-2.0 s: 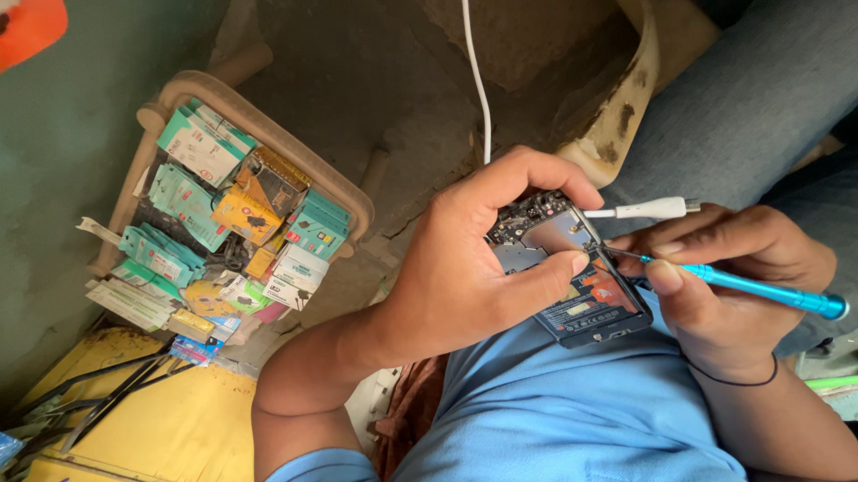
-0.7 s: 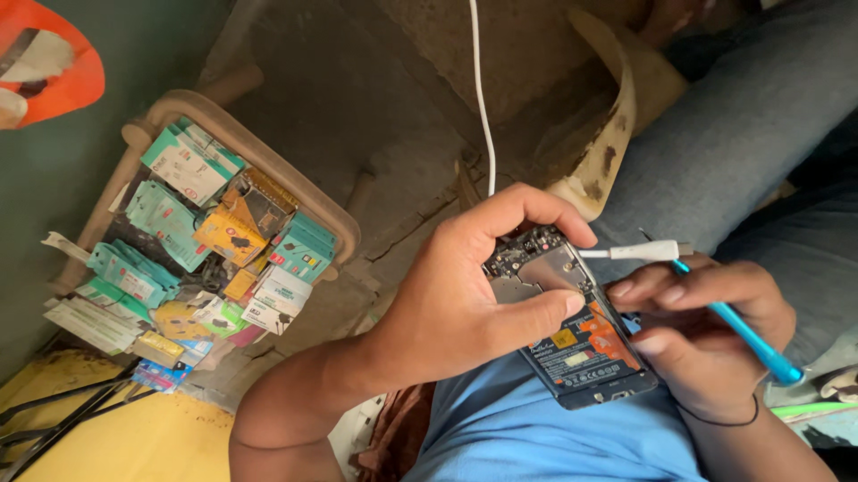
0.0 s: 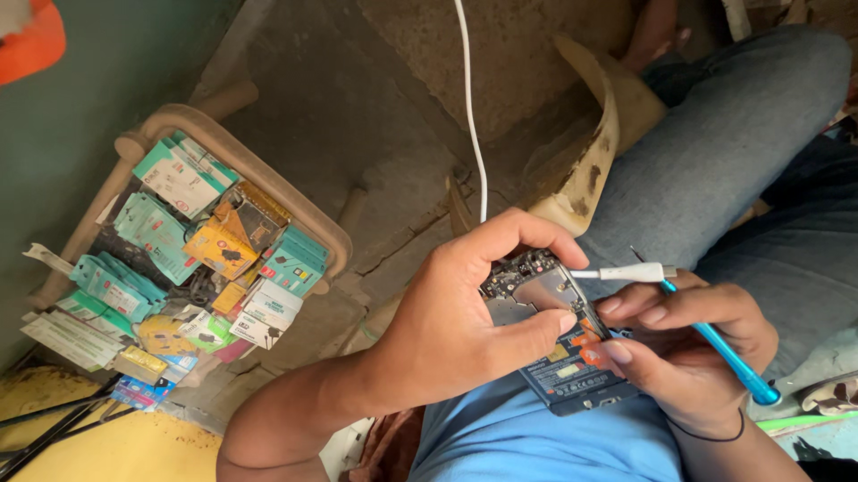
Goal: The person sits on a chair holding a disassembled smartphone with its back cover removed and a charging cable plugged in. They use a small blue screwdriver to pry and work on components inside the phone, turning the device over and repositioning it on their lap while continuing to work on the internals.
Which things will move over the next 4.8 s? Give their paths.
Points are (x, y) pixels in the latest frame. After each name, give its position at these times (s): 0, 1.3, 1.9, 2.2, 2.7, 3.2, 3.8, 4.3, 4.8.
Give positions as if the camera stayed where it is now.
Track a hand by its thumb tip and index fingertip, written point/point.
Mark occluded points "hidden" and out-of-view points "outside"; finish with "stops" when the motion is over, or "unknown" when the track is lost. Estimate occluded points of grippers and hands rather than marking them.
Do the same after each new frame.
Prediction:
opened smartphone: (556, 329) (551, 314) (552, 312) (536, 296) stops
small blue screwdriver: (708, 331) (705, 324) (697, 360) (663, 384) (634, 381) (634, 376) (632, 374) (626, 372) (622, 376)
white charging cable: (480, 163) (472, 190) (478, 177) (474, 176) (474, 177) (479, 177) stops
left hand: (563, 317)/(569, 267) (565, 322)/(584, 284) (556, 309)/(574, 263) (553, 303)/(563, 266) (558, 296)/(567, 265) (556, 297)/(567, 266) (559, 301)/(570, 270) (564, 299)/(567, 270) (566, 303)/(567, 272)
right hand: (615, 338)/(653, 315) (600, 319)/(644, 295) (591, 332)/(642, 320) (571, 329)/(619, 338) (577, 315)/(609, 318) (566, 315)/(616, 330) (569, 316)/(614, 325) (579, 313)/(607, 323) (576, 317)/(604, 326)

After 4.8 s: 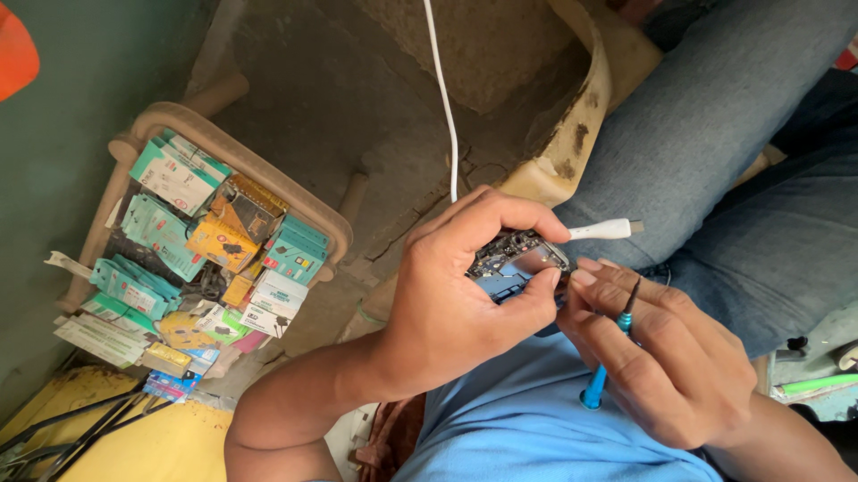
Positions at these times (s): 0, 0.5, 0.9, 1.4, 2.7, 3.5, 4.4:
opened smartphone: (519, 268) (514, 276) (514, 280) (516, 299) (531, 316) (537, 324) (558, 285)
small blue screwdriver: (614, 343) (612, 355) (668, 337) (662, 309) (686, 347) (700, 367) (711, 253)
white charging cable: (454, 147) (454, 153) (454, 152) (461, 156) (475, 169) (480, 175) (449, 144)
left hand: (551, 272)/(548, 239) (552, 279)/(550, 255) (546, 285)/(543, 263) (555, 299)/(552, 275) (571, 333)/(545, 275) (574, 344)/(550, 289) (536, 318)/(564, 179)
right hand: (566, 285)/(593, 293) (566, 309)/(590, 307) (590, 319)/(641, 300) (587, 317)/(627, 270) (600, 344)/(659, 311) (601, 351)/(665, 336) (618, 272)/(662, 234)

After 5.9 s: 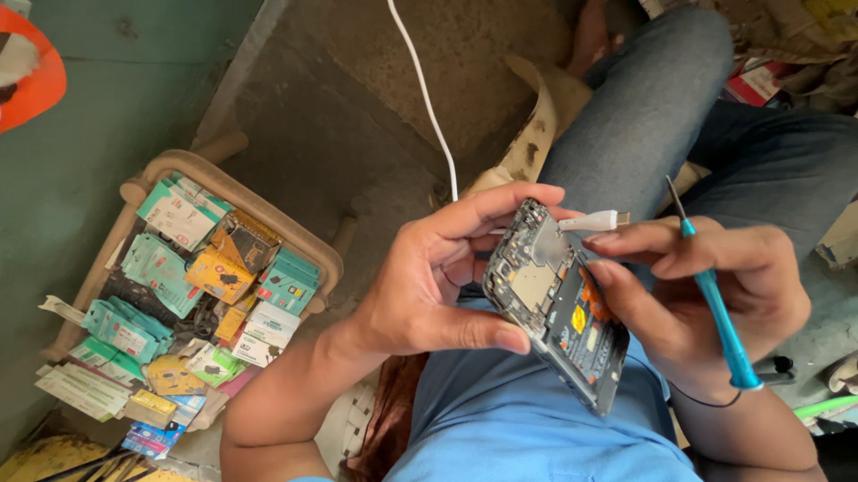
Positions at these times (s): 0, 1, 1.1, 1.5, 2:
small blue screwdriver: (709, 288) (699, 306) (695, 307) (704, 305) (704, 311)
white charging cable: (445, 150) (444, 163) stops
left hand: (523, 350)/(546, 197) (531, 375)/(548, 211) (531, 377)/(547, 211) (531, 379)/(548, 210) (538, 384)/(549, 223)
right hand: (608, 260)/(676, 248) (600, 269)/(656, 265) (599, 269)/(662, 273) (599, 279)/(653, 273) (601, 273)/(661, 261)

